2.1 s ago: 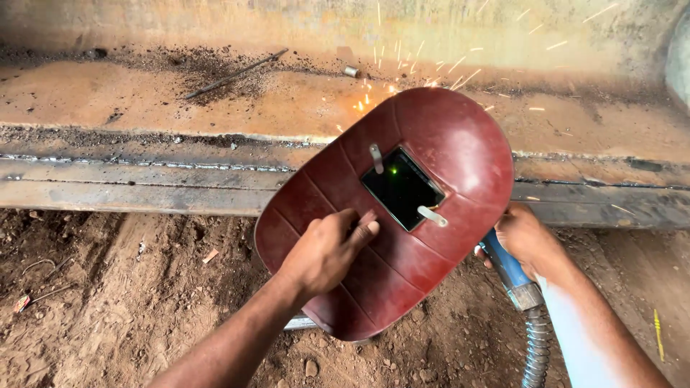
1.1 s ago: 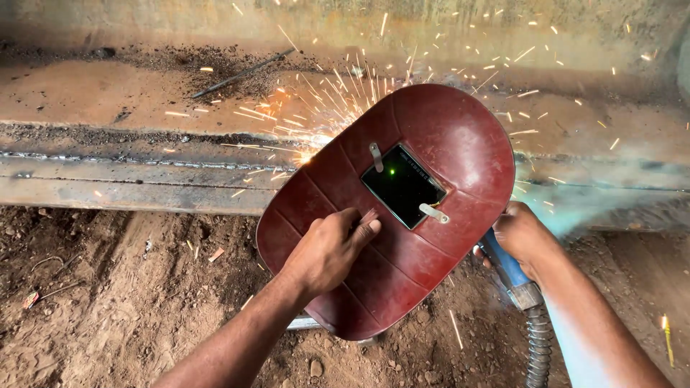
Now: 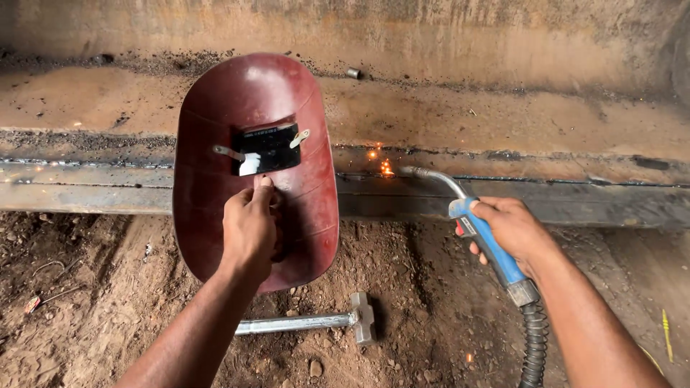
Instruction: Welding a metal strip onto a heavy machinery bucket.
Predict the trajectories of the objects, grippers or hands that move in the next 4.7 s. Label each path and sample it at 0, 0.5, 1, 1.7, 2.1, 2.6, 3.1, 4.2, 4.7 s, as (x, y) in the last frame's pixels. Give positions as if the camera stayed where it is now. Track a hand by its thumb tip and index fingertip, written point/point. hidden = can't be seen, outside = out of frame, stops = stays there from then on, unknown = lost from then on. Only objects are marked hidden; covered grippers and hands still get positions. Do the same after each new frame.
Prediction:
red handheld welding shield: (257, 174) (299, 177) (376, 208) (373, 206) (373, 206) (373, 207) (252, 172) (284, 172) (370, 211)
left hand: (263, 178)/(276, 201) (299, 180)/(303, 206) (366, 217)/(347, 237) (362, 218)/(343, 235) (362, 217)/(343, 236) (363, 217)/(343, 235) (259, 179)/(275, 198) (287, 179)/(294, 204) (357, 221)/(337, 238)
right hand: (473, 206)/(459, 213) (472, 206)/(457, 215) (486, 221)/(476, 215) (469, 209)/(461, 217) (474, 216)/(467, 217) (475, 215)/(463, 214) (465, 203)/(451, 212) (460, 204)/(446, 212) (463, 212)/(454, 218)

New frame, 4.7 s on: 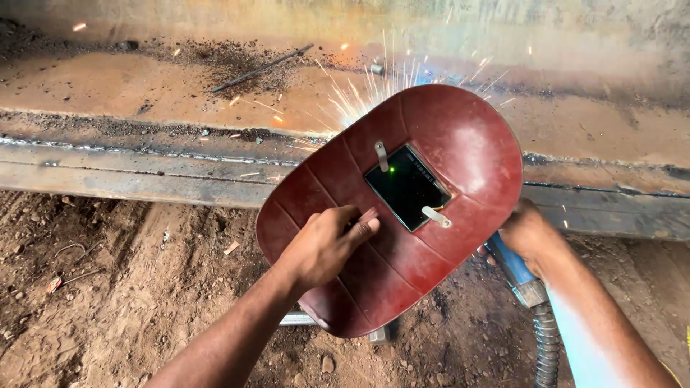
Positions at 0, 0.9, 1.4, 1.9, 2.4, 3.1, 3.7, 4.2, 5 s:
red handheld welding shield: (389, 210) (378, 205) (378, 205) (378, 205) (379, 205) (381, 205) (338, 177) (259, 156) (370, 206)
blue-handled welding torch: (503, 252) (495, 245) (492, 245) (490, 245) (489, 245) (487, 247) (481, 238) (481, 236) (483, 243)
left hand: (377, 220)/(354, 236) (368, 214)/(346, 233) (369, 214)/(347, 235) (369, 214)/(348, 234) (370, 215)/(349, 235) (372, 215)/(348, 236) (340, 187)/(334, 203) (263, 169)/(277, 192) (362, 213)/(337, 233)
right hand: (481, 216)/(472, 221) (482, 222)/(473, 219) (474, 225)/(471, 213) (478, 215)/(465, 210) (467, 212)/(459, 216) (462, 211)/(459, 212) (460, 201)/(450, 199) (465, 201)/(449, 208) (464, 208)/(453, 218)

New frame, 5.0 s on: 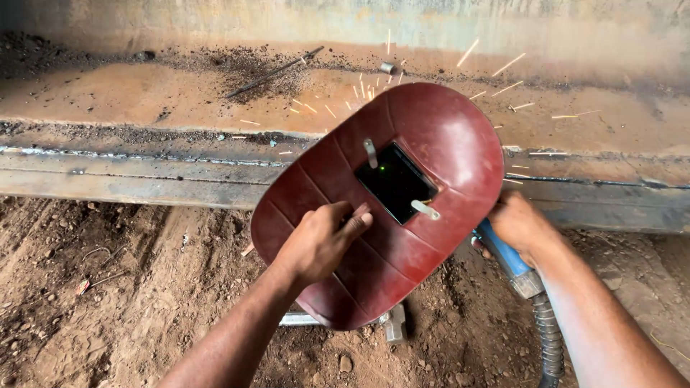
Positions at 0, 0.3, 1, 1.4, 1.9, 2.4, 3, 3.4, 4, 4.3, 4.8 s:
red handheld welding shield: (377, 205) (375, 205) (376, 204) (377, 205) (377, 203) (370, 200) (222, 146) (267, 169) (328, 190) (375, 208) (455, 240)
blue-handled welding torch: (495, 240) (492, 239) (491, 239) (491, 242) (488, 240) (484, 241) (579, 245) (565, 255) (545, 255) (545, 257) (568, 298)
left hand: (369, 212)/(345, 233) (368, 214)/(347, 235) (368, 213)/(343, 235) (369, 213)/(347, 236) (368, 212)/(346, 232) (364, 206)/(343, 228) (234, 152)/(251, 177) (281, 169)/(286, 199) (335, 192)/(341, 218) (375, 211)/(366, 231) (441, 246)/(413, 266)
right hand: (475, 205)/(463, 215) (479, 212)/(467, 216) (470, 209)/(456, 213) (466, 207)/(456, 212) (464, 206)/(453, 211) (458, 209)/(447, 211) (574, 201)/(546, 202) (558, 216)/(536, 220) (532, 217)/(519, 223) (533, 217)/(523, 218) (547, 220)/(533, 222)

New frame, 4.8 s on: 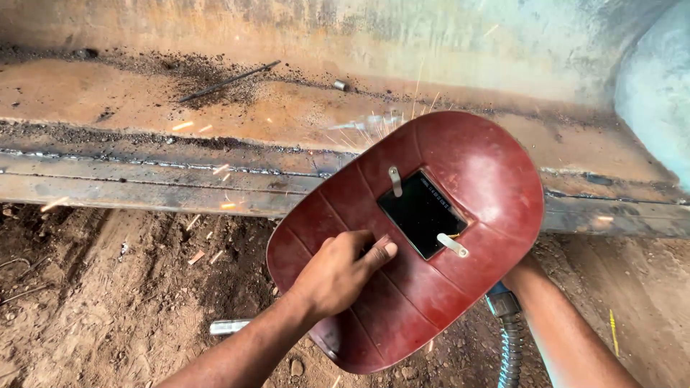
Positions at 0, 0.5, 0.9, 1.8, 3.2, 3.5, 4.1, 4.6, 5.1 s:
red handheld welding shield: (405, 240) (385, 232) (386, 232) (384, 229) (380, 225) stops
blue-handled welding torch: (499, 293) (489, 277) (490, 276) (487, 271) (479, 270) (478, 271) stops
left hand: (394, 245)/(369, 266) (379, 234)/(363, 252) (379, 234)/(360, 253) (378, 231)/(364, 246) (374, 227)/(353, 256) stops
right hand: (481, 226)/(470, 228) (465, 230)/(462, 238) (461, 223)/(459, 232) (466, 223)/(459, 225) (461, 216)/(452, 215) (456, 217)/(455, 205) (454, 214)/(448, 217) (449, 219)/(441, 225) (447, 223)/(446, 213)

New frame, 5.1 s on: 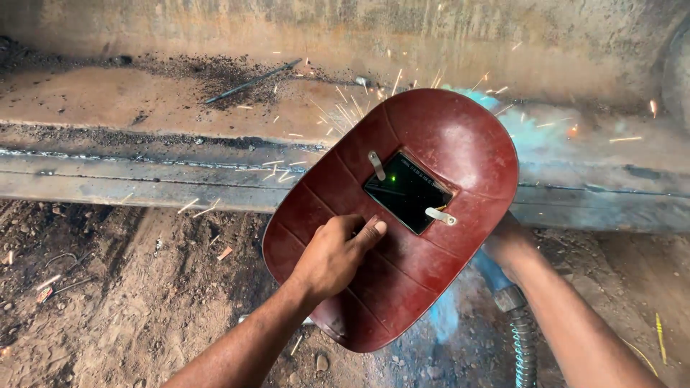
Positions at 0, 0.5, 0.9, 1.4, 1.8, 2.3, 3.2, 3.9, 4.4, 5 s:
red handheld welding shield: (390, 220) (303, 180) (268, 177) (283, 178) (276, 172) (309, 186) (368, 219) stops
blue-handled welding torch: (492, 269) (491, 243) (488, 248) (492, 251) (484, 250) (477, 248) (477, 256) (472, 251) stops
left hand: (384, 221)/(365, 248) (308, 188)/(316, 212) (275, 179)/(284, 205) (291, 182)/(300, 206) (284, 178)/(292, 204) (312, 190)/(318, 215) (364, 222)/(340, 244) (361, 219)/(339, 242) (362, 219)/(347, 240) (363, 218)/(346, 240)
right hand: (464, 218)/(463, 208) (481, 207)/(471, 205) (477, 211)/(462, 218) (480, 217)/(467, 223) (468, 216)/(455, 222) (461, 213)/(449, 219) (459, 217)/(450, 226) (465, 221)/(449, 220) (462, 216)/(456, 218) (453, 214)/(448, 217)

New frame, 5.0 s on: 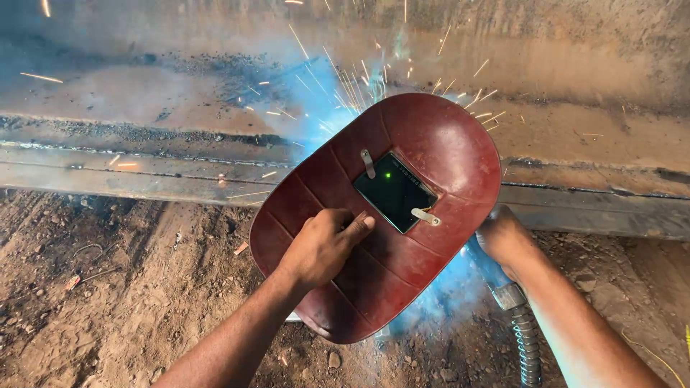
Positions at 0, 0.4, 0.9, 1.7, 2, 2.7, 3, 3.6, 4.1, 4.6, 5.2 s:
red handheld welding shield: (375, 217) (375, 216) (374, 217) (255, 175) (274, 180) (367, 223) stops
blue-handled welding torch: (484, 257) (482, 257) (480, 258) (478, 245) (474, 245) (482, 262) (479, 259) (477, 259) (474, 257) stops
left hand: (371, 217)/(355, 238) (371, 217)/(354, 241) (369, 218)/(349, 241) (263, 178)/(273, 203) (282, 183)/(287, 211) (361, 226)/(344, 245) (360, 224)/(343, 243) stops
right hand: (466, 214)/(461, 217) (457, 215)/(455, 222) (460, 212)/(454, 207) (462, 211)/(449, 212) (456, 211)/(445, 217) (453, 216)/(449, 225) (455, 213)/(445, 221) (449, 213)/(443, 218) (448, 217)/(442, 218) (448, 211)/(440, 220) (444, 213)/(440, 213)

